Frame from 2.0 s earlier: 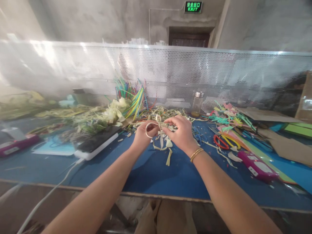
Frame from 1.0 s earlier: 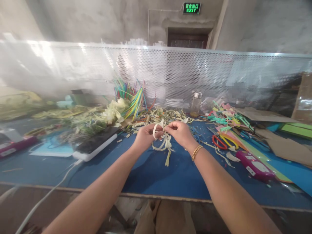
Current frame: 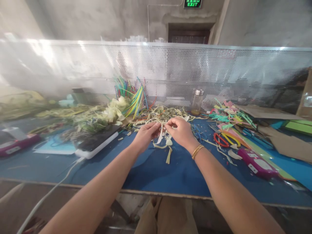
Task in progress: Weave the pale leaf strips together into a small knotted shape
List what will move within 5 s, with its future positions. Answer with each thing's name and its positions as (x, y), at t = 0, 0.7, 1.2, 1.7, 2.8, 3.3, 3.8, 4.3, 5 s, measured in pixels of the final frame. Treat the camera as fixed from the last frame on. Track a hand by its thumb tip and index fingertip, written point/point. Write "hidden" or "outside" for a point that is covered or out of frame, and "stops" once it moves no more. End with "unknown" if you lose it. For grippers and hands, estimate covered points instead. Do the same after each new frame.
left hand: (161, 124)/(163, 129) (163, 131)/(161, 133) (164, 130)/(161, 126) (160, 125)/(160, 128) (161, 124)/(160, 129) (161, 124)/(160, 129) (159, 123)/(157, 126) (162, 127)/(161, 125) (160, 125)/(160, 127)

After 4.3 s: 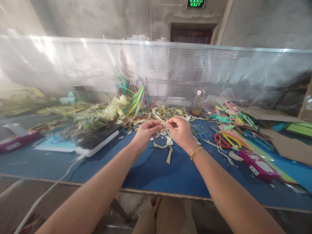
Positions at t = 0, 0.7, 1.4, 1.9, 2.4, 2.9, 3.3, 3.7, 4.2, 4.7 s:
pale woven leaf strips: (162, 122) (162, 124) (162, 127) (160, 129) (163, 122) (166, 124) (165, 121) (164, 120) (166, 121) (167, 120)
left hand: (163, 127)/(162, 125) (162, 125)/(161, 127) (161, 125)/(161, 126) (162, 126)/(160, 127) (164, 126)/(164, 127) (165, 129)/(167, 131) (164, 127)/(165, 126) (160, 125)/(161, 125) (165, 128)/(163, 125) (165, 128)/(165, 123)
right hand: (166, 124)/(168, 128) (167, 124)/(166, 125) (165, 128)/(162, 125) (163, 127)/(162, 126) (164, 125)/(167, 125) (165, 131)/(170, 129) (164, 127)/(166, 126) stops

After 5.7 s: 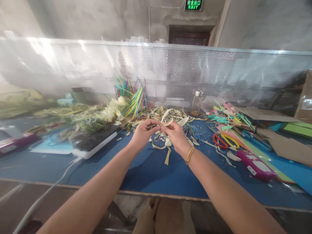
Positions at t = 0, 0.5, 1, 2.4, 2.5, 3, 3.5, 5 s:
pale woven leaf strips: (165, 122) (156, 123) (161, 126) (155, 127) (156, 128) (161, 125) (161, 129) (160, 130)
left hand: (161, 128)/(160, 125) (157, 124)/(154, 124) (159, 127)/(157, 125) (158, 125)/(155, 125) (159, 128)/(156, 126) (163, 131)/(161, 131) (161, 130)/(159, 130) (161, 133)/(156, 130)
right hand: (161, 126)/(162, 126) (166, 126)/(165, 118) (162, 126)/(161, 127) (159, 130)/(158, 130) (159, 130)/(158, 130) (165, 125)/(162, 126) (165, 122)/(159, 119) (161, 129)/(163, 132)

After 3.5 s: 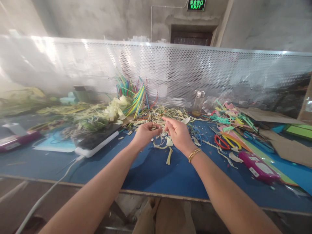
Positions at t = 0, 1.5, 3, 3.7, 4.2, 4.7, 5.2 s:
pale woven leaf strips: (163, 129) (162, 130) (170, 134) (164, 129) (164, 129) (166, 133) (164, 128)
left hand: (163, 130)/(161, 130) (163, 133)/(158, 130) (171, 146)/(169, 144) (166, 133)/(162, 132) (167, 132)/(164, 134) (169, 140)/(168, 141) (167, 132)/(165, 132)
right hand: (167, 122)/(161, 119) (163, 129)/(164, 132) (170, 120)/(170, 121) (172, 122)/(172, 126) (174, 118)/(172, 118) (164, 128)/(167, 130) (170, 119)/(171, 119)

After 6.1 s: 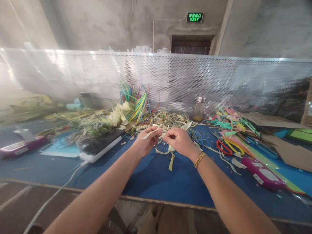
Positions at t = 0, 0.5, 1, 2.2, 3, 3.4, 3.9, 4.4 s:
pale woven leaf strips: (159, 131) (162, 130) (166, 133) (164, 130) (166, 136) (168, 133) (166, 134) (164, 135)
left hand: (162, 131)/(159, 130) (162, 130)/(161, 132) (165, 132)/(168, 136) (164, 130)/(163, 132) (170, 142)/(168, 139) (169, 138)/(167, 137) stops
right hand: (165, 137)/(169, 144) (169, 129)/(170, 128) (169, 133)/(168, 133) (169, 132)/(169, 134) (166, 136)/(167, 135) (168, 131)/(170, 133) (169, 130)/(172, 131) (184, 123)/(181, 115)

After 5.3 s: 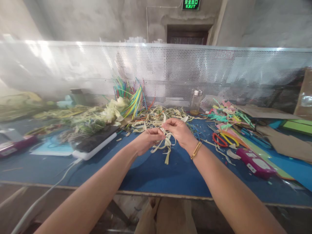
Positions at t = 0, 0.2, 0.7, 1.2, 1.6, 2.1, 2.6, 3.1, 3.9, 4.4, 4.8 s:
pale woven leaf strips: (163, 131) (164, 131) (164, 129) (160, 124) (160, 125) (164, 128) (163, 128) (161, 128) (161, 130) (161, 131) (158, 127)
left hand: (166, 137)/(163, 138) (166, 139)/(163, 140) (164, 135)/(164, 131) (161, 128)/(159, 124) (161, 129)/(160, 129) (163, 132)/(163, 131) (166, 134)/(166, 134) (166, 132)/(166, 132) (163, 132)/(162, 130) (164, 134)/(165, 132) (160, 129)/(158, 129)
right hand: (162, 125)/(164, 127) (162, 125)/(165, 126) (172, 116)/(172, 118) (161, 130)/(164, 132) (164, 134)/(168, 138) (166, 128)/(169, 132) (165, 123)/(165, 129) (167, 123)/(163, 120) (165, 130)/(165, 131) (165, 131)/(166, 132) (163, 128)/(165, 129)

